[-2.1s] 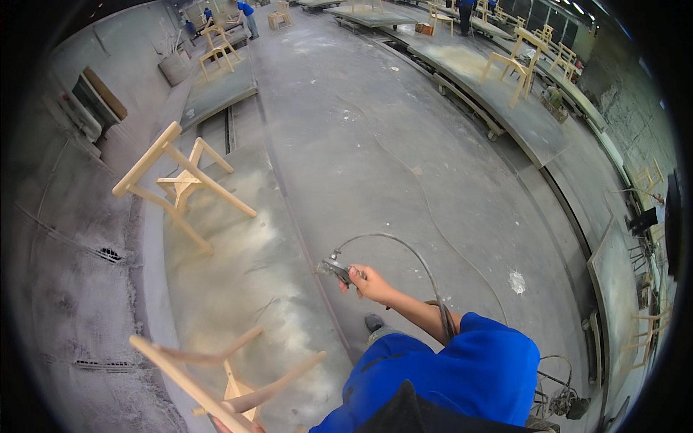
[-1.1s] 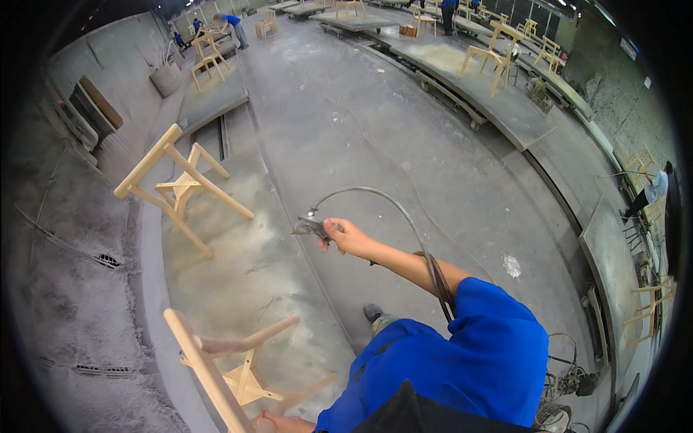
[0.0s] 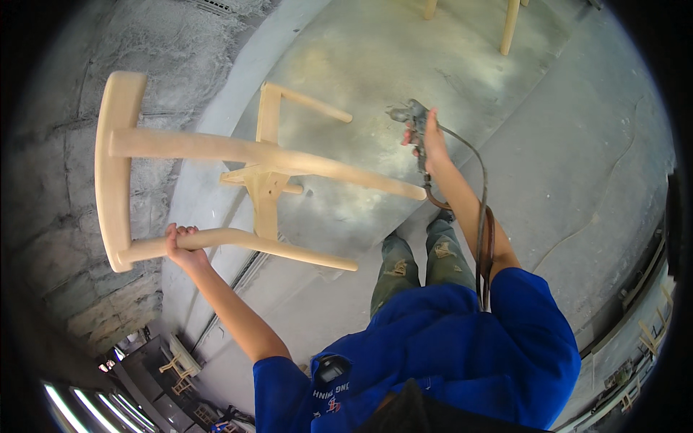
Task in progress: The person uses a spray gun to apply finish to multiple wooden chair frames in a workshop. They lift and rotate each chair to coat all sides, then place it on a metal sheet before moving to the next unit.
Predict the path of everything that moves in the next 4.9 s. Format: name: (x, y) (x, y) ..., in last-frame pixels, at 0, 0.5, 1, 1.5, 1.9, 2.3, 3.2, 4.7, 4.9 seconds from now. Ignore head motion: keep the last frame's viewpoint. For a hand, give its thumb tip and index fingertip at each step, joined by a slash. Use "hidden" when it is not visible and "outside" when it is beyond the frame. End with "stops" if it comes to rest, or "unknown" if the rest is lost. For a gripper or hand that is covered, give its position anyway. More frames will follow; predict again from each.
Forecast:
metal spray gun with hose: (416, 121) (427, 218) (282, 185) (297, 212) (292, 173) (266, 216) (250, 219) (163, 216) (322, 197)
light wooden chair frame: (260, 176) (237, 162) (209, 170) (208, 171) (209, 172) (210, 174) (207, 186) (231, 201) (240, 204)
left hand: (171, 230)/(172, 226) (276, 232)/(266, 232) (268, 233)/(266, 234) (259, 232)/(259, 232) (258, 233)/(258, 234) (255, 235)/(256, 236) (276, 243)/(275, 244) (311, 261)/(306, 262) (319, 271)/(313, 268)
right hand: (434, 107)/(408, 126) (435, 208)/(422, 220) (292, 173)/(279, 187) (307, 203)/(295, 214) (294, 175)/(291, 178) (263, 225)/(272, 213) (251, 229)/(262, 224) (144, 242)/(166, 193) (337, 231)/(324, 181)

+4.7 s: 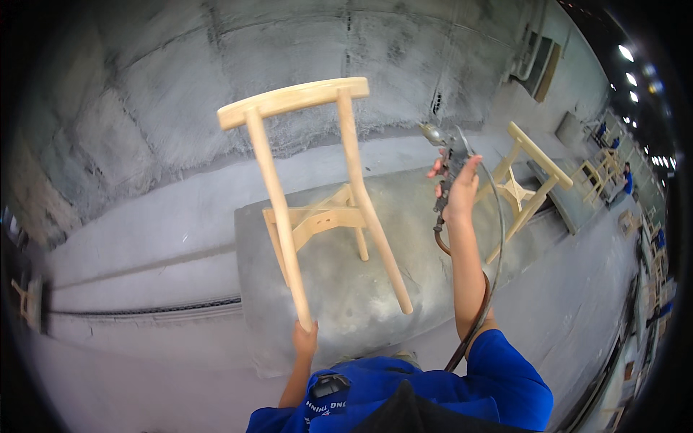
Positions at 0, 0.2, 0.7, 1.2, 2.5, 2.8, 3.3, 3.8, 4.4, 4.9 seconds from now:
metal spray gun with hose: (453, 157) (486, 220) (462, 339) (474, 263) (472, 289) (468, 294) (476, 302) (476, 319) (466, 332) (479, 301)
light wooden chair frame: (319, 216) (324, 225) (343, 277) (354, 282) (351, 285) (361, 284) (361, 284) (361, 284) (361, 284) (363, 253)
left hand: (317, 322)/(306, 322) (318, 335)/(308, 332) (285, 302)/(280, 291) (282, 339)/(278, 327) (301, 355)/(284, 348) (354, 375)/(344, 369) (387, 385)/(378, 381) (392, 379)/(382, 373) (390, 336)/(374, 327) (415, 297)/(394, 279)
right hand: (479, 153)/(440, 153) (499, 229)/(477, 221) (471, 341)/(454, 343) (494, 263)/(466, 266) (488, 281)/(462, 295) (483, 282)/(457, 300) (489, 291)/(468, 309) (491, 304)/(467, 329) (476, 318)/(461, 334) (492, 297)/(473, 308)

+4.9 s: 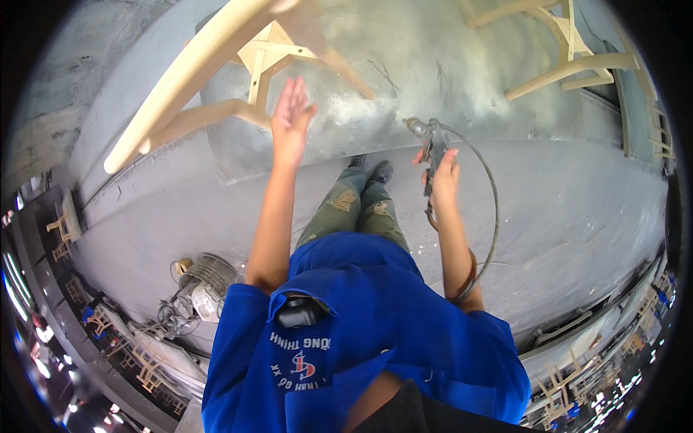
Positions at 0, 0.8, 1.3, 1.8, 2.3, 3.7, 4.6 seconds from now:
metal spray gun with hose: (434, 143) (428, 211) (334, 188) (331, 193) (319, 208) (402, 301) (488, 267)
light wooden chair frame: (263, 49) (260, 56) (260, 56) (260, 56) (260, 56) (229, 89) (270, 60)
left hand: (312, 110)/(290, 82) (259, 222)/(259, 216) (252, 256)/(251, 252) (251, 254)/(251, 248) (250, 244)/(253, 241) (142, 187)/(142, 162) (332, 95)/(289, 40)
right hand: (455, 147)/(424, 148) (470, 242)/(417, 196) (355, 198)/(335, 181) (354, 185)/(326, 184) (355, 222)/(312, 202) (415, 344)/(402, 272) (458, 299)/(486, 252)

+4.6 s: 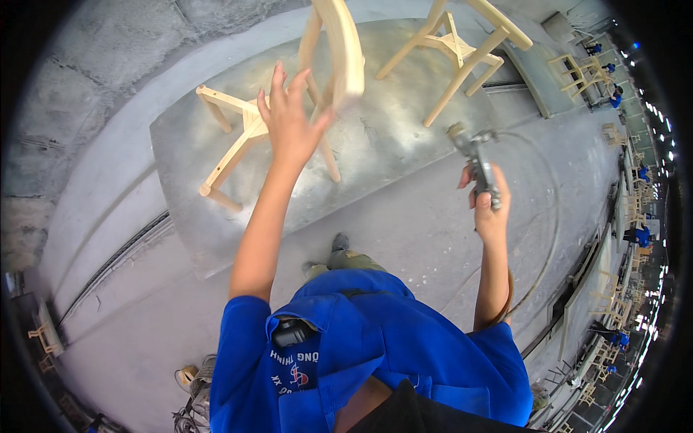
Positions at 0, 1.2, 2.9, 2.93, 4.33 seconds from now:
metal spray gun with hose: (478, 162) (399, 198) (266, 168) (268, 171) (380, 137)
light wooden chair frame: (263, 117) (275, 104) (264, 114) stops
left hand: (335, 114)/(309, 76) (256, 274)/(250, 266) (233, 164)/(224, 159) (234, 164)/(224, 159) (237, 169)/(226, 170)
right hand: (475, 187)/(471, 164) (410, 184)/(397, 193) (276, 161)/(261, 167) (278, 163)/(264, 169) (409, 131)/(376, 130)

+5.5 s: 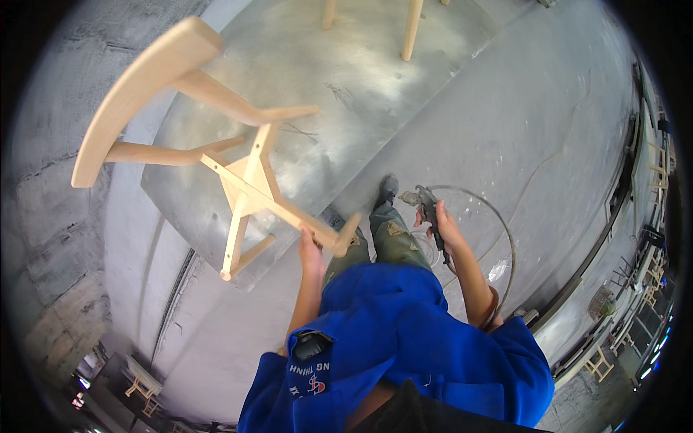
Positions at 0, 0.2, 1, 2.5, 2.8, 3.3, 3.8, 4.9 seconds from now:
metal spray gun with hose: (426, 206) (436, 175) (420, 152) (311, 250) (317, 230) (303, 179) (284, 169) (304, 191)
light wooden chair frame: (249, 186) (232, 146) (221, 132) (221, 132) (221, 132) (219, 135) (217, 138) (221, 133)
left hand: (299, 226)/(312, 221) (285, 161)/(301, 160) (286, 302)/(277, 305) (241, 285)/(239, 281) (199, 229)/(201, 222) (220, 184)/(224, 188) (221, 188)/(228, 192) (227, 185)/(232, 189)
right hand: (440, 197)/(419, 208) (453, 171)/(427, 182) (433, 138)/(413, 152) (317, 253)/(314, 253) (322, 217)/(315, 230) (319, 168)/(298, 182) (299, 156)/(281, 166) (298, 201)/(304, 183)

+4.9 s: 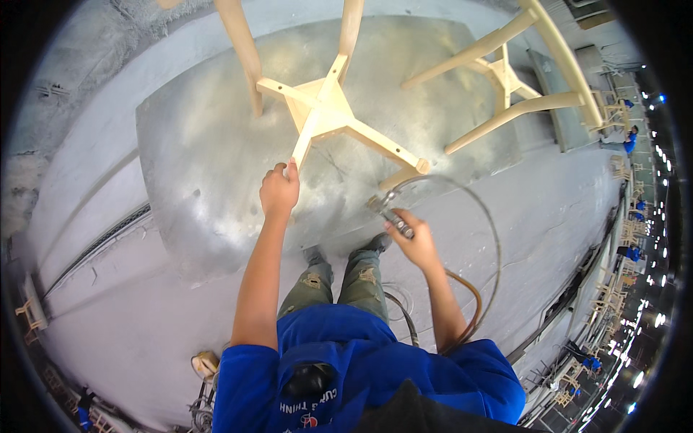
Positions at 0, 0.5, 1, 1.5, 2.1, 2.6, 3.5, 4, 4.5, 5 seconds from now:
metal spray gun with hose: (391, 215) (462, 131) (418, 89) (259, 173) (191, 151) (86, 128) (547, 31) (541, 30) (464, 177) (444, 269)
left hand: (292, 161)/(284, 168) (294, 159)/(286, 167) (280, 169)/(280, 163) (239, 345)/(244, 349) (218, 272)/(226, 266) (249, 290)/(258, 292) (237, 292)/(245, 292) (255, 298)/(261, 299) (260, 292)/(263, 295) (268, 265)/(268, 266)
right hand: (384, 222)/(391, 208) (456, 156)/(471, 127) (413, 129)/(424, 87) (253, 188)/(269, 167) (189, 188)/(201, 133) (76, 158)/(107, 112) (539, 17)/(516, 41) (557, 42)/(514, 33) (477, 164)/(457, 178) (438, 283)/(452, 271)

